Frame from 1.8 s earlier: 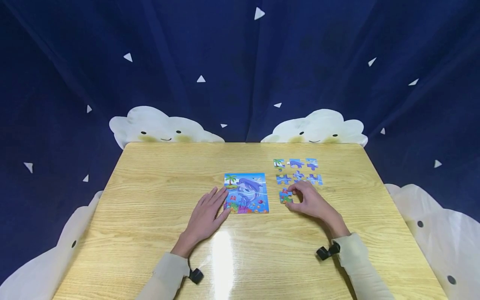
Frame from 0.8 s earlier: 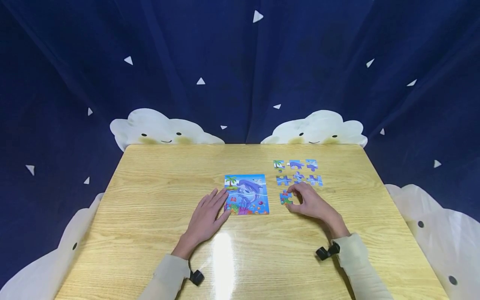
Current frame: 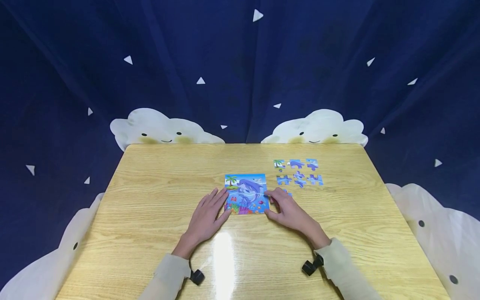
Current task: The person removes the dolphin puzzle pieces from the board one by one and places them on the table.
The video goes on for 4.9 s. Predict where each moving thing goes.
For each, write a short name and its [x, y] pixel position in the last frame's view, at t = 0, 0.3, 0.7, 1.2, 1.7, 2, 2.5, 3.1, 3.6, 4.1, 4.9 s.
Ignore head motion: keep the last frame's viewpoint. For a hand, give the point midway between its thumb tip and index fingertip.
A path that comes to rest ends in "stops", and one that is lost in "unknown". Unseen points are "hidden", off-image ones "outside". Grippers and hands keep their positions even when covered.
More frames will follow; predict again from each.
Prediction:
puzzle piece with pink coral: [247, 208] [247, 208] [247, 208] [246, 208] [246, 205] [242, 204] [241, 206] [241, 208] [242, 209] [252, 205] [290, 198]
right hand: [266, 203] [252, 205] [246, 204] [246, 207] [246, 206] [246, 205] [244, 209] [246, 210] [247, 211] [257, 206] [296, 201]

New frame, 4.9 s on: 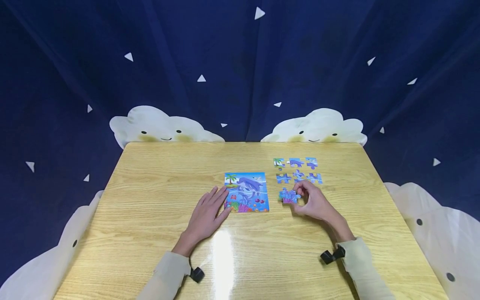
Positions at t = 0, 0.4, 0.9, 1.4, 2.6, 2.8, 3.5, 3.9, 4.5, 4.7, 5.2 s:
puzzle piece with pink coral: [289, 197] [302, 197] stops
blue corner puzzle piece with red fish: [261, 205] [261, 205] [261, 205] [261, 205] [261, 205] [261, 205] [261, 205] [260, 205] [258, 203] [251, 200] [255, 199]
right hand: [296, 199] [307, 199] [309, 198] [309, 198] [292, 198] [284, 201] [257, 204] [258, 205] [256, 204] [254, 202] [252, 199]

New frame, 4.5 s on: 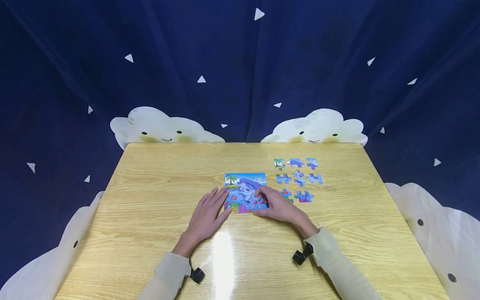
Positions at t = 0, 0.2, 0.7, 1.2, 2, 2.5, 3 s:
blue corner puzzle piece with red fish: [258, 203] [251, 201] [255, 199] [256, 201] [276, 198] [297, 197] [323, 199]
right hand: [256, 205] [254, 203] [253, 199] [255, 203] [281, 201] [303, 200] [328, 202]

